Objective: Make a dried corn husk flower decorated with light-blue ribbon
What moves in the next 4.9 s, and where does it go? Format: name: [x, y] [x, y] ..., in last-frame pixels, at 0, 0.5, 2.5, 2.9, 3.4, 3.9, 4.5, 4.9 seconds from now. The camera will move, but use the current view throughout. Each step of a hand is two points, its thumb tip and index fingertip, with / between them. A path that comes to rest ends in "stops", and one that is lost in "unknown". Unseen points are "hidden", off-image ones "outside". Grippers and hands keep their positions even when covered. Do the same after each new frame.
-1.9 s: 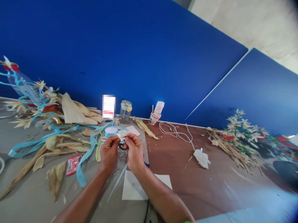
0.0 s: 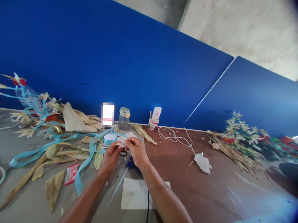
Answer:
small corn husk flower: [121, 144] [119, 144] [110, 140] [110, 141] [109, 140] stops
black-handled scissors: [123, 152] [123, 152] [123, 152] [123, 152] [117, 150] [118, 149] [123, 148] [134, 148]
left hand: [123, 146]/[123, 145] [120, 144]/[119, 145] [113, 141]/[112, 143] [112, 142]/[112, 143] [111, 142]/[110, 143] stops
right hand: [125, 142]/[125, 144] [123, 143]/[124, 145] [137, 134]/[136, 132] [132, 138]/[129, 137] [121, 150]/[119, 147] [121, 151]/[118, 147] [126, 152]/[121, 148] [130, 151]/[127, 146]

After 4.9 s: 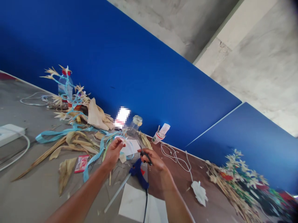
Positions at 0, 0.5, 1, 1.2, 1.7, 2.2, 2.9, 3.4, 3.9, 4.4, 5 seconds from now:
right hand: [141, 156]/[137, 151] [140, 163]/[137, 157] [140, 167]/[137, 159] [141, 167]/[137, 160] [142, 167]/[138, 160] [141, 167]/[137, 161] [142, 167]/[137, 161] stops

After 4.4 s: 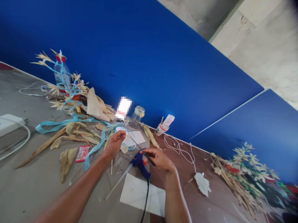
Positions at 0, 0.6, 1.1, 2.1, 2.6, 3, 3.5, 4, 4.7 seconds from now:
black-handled scissors: [144, 152] [145, 153] [146, 154] [123, 156] [128, 154] [132, 155] stops
left hand: [126, 135]/[127, 135] [126, 135]/[126, 134] [126, 135]/[125, 133] [125, 132]/[122, 131] [126, 133]/[123, 132] [129, 135]/[125, 135] [131, 138]/[130, 136] [124, 132]/[121, 130] [133, 138]/[132, 138]
right hand: [142, 160]/[138, 154] [143, 159]/[140, 154] [145, 162]/[141, 157] [120, 156]/[124, 156] [126, 149]/[126, 151] [130, 140]/[127, 137] [130, 140]/[128, 140] [147, 137]/[146, 138] [131, 141]/[129, 142]

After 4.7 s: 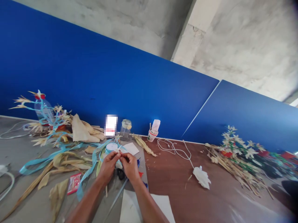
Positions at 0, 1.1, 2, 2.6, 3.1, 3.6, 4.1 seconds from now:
small corn husk flower: [119, 150] [64, 139] [117, 140] [120, 145] [126, 147] stops
light-blue ribbon: [88, 172] [91, 170] [122, 154] [115, 147] [122, 153] stops
left hand: [121, 153]/[121, 154] [75, 137]/[74, 140] [119, 146]/[120, 145] [121, 150]/[121, 152] [126, 152]/[124, 157] [122, 150]/[123, 152] [125, 152]/[123, 155]
right hand: [121, 156]/[119, 158] [108, 155]/[105, 156] [126, 146]/[120, 154] [123, 153]/[120, 157] [124, 150]/[126, 147] [129, 148]/[130, 149] [127, 150]/[127, 147]

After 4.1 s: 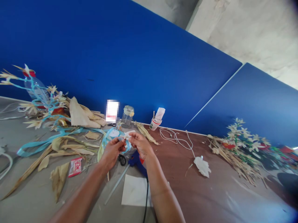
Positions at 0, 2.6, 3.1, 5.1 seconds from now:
small corn husk flower: [128, 134] [117, 137] stops
blue hot glue gun: [136, 161] [130, 148] stops
left hand: [127, 140]/[125, 142] [119, 140]/[117, 144] stops
right hand: [129, 138]/[129, 135] [127, 155]/[125, 154] stops

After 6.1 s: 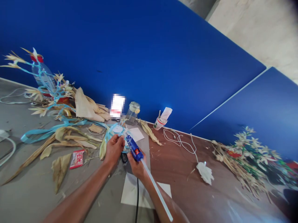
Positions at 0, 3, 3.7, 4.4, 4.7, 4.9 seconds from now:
blue hot glue gun: hidden hidden [136, 148] [139, 148] [141, 144] [140, 146]

